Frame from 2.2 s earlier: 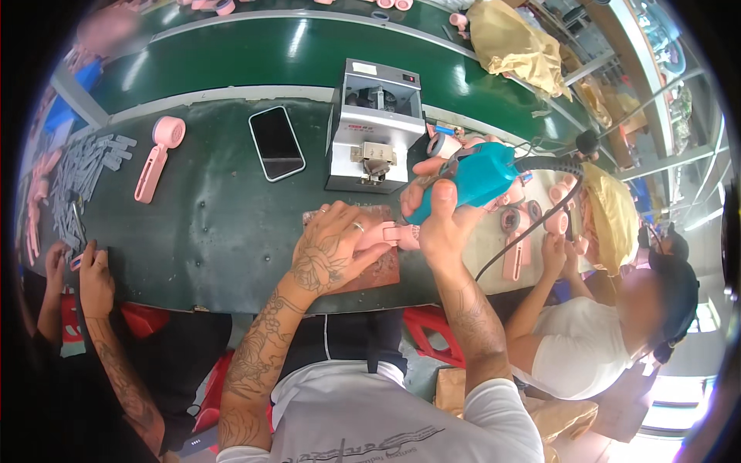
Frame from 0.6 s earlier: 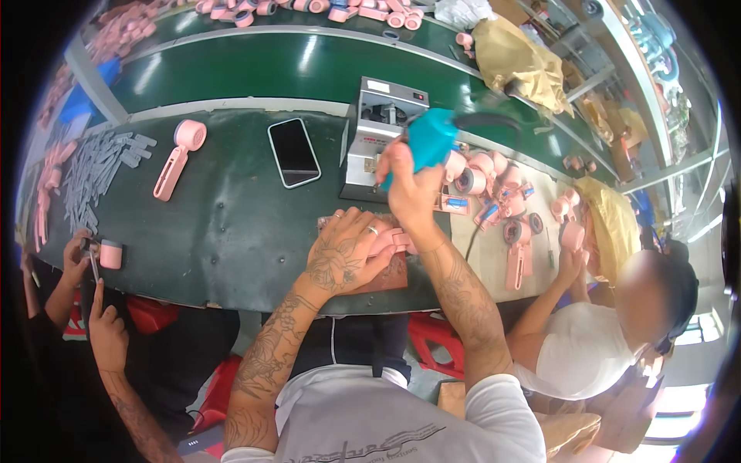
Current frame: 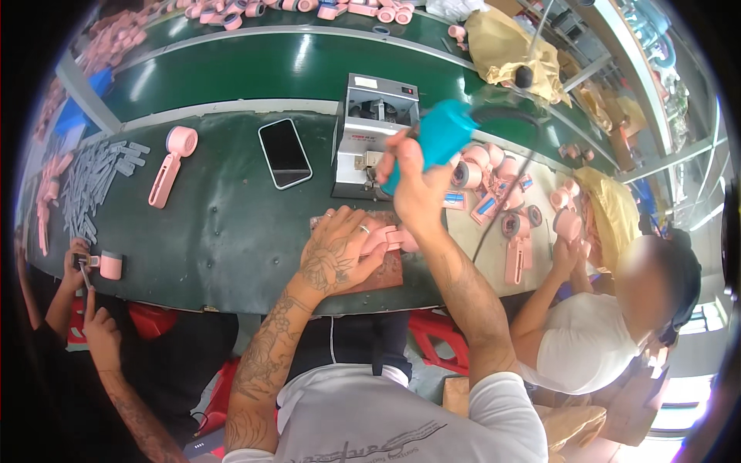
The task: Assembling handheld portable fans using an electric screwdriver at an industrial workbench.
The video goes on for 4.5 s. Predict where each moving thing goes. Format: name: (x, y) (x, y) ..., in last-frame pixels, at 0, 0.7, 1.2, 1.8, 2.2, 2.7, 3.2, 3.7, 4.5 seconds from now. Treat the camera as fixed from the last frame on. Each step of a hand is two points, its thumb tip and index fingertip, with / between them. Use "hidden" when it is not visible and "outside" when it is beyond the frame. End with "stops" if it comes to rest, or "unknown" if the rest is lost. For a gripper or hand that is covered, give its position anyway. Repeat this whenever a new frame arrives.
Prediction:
teal electric screwdriver: (433, 140) (470, 213) (453, 211) (487, 319) (498, 334) (490, 310) (483, 184) (429, 134) (462, 188)
pink handheld fan: (386, 237) (391, 237) (380, 244) (161, 187) stops
pink handheld fan: hidden (483, 248) (483, 248) (483, 248) (481, 243) (449, 253) (394, 234) stops
left hand: (381, 250)/(372, 226) (381, 251)/(376, 236) (372, 257)/(378, 235) (268, 214)/(256, 192) (496, 266)/(472, 260) (425, 266)/(425, 252) (377, 238)/(380, 220) (389, 252)/(374, 227) (388, 256)/(371, 229)
right hand: (406, 140)/(396, 144) (441, 218)/(426, 212) (435, 221)/(418, 213) (463, 341)/(440, 307) (480, 356)/(458, 321) (477, 331)/(456, 294) (457, 188)/(432, 163) (400, 136)/(392, 138) (432, 192)/(418, 189)

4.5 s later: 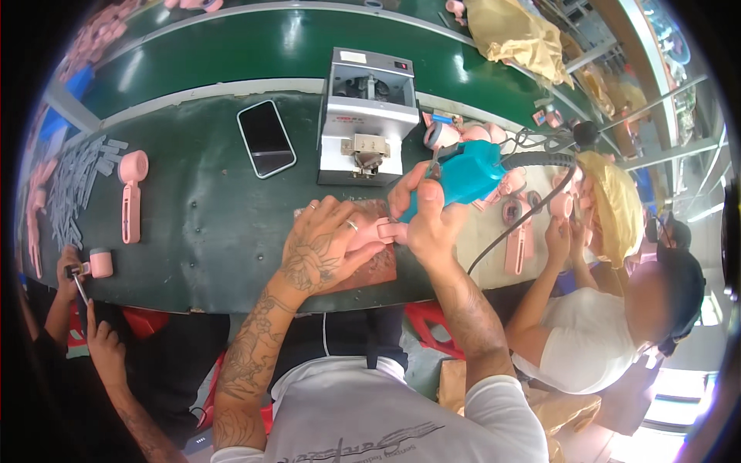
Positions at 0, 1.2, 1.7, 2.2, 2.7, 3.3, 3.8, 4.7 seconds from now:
teal electric screwdriver: (460, 178) (471, 195) (468, 211) (499, 263) (477, 306) (477, 326) (504, 281) (472, 171)
pink handheld fan: (380, 233) (373, 233) (377, 233) (388, 271) (145, 184) (139, 176) stops
pink handheld fan: hidden hidden hidden hidden (471, 224) (457, 224) (407, 249) (382, 231)
left hand: (378, 250)/(359, 221) (370, 245)/(359, 223) (369, 247)/(362, 225) (365, 273)/(379, 255) (153, 193)/(140, 175) (459, 243)/(439, 231) (387, 255)/(383, 240) (384, 249)/(373, 220)
right hand: (425, 184)/(410, 179) (445, 199)/(422, 177) (436, 219)/(419, 207) (484, 272)/(448, 241) (457, 325)/(429, 292) (453, 350)/(434, 313) (500, 295)/(456, 263) (435, 169)/(412, 157)

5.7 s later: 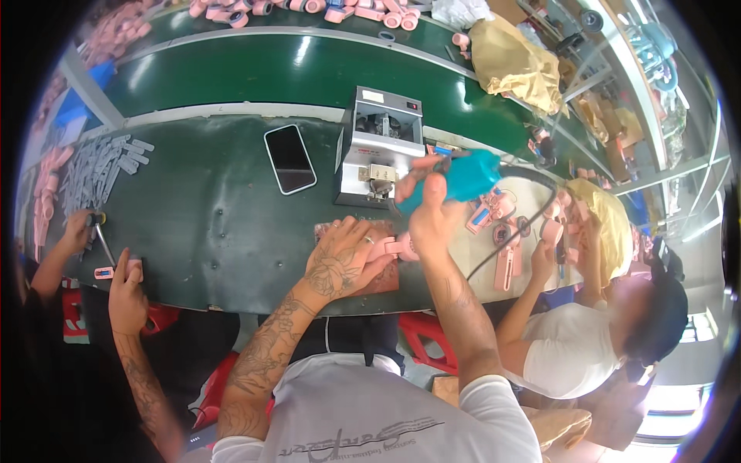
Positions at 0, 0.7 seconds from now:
teal electric screwdriver: (455, 181) (467, 226)
right hand: (429, 174)/(416, 165) (445, 229)/(426, 207)

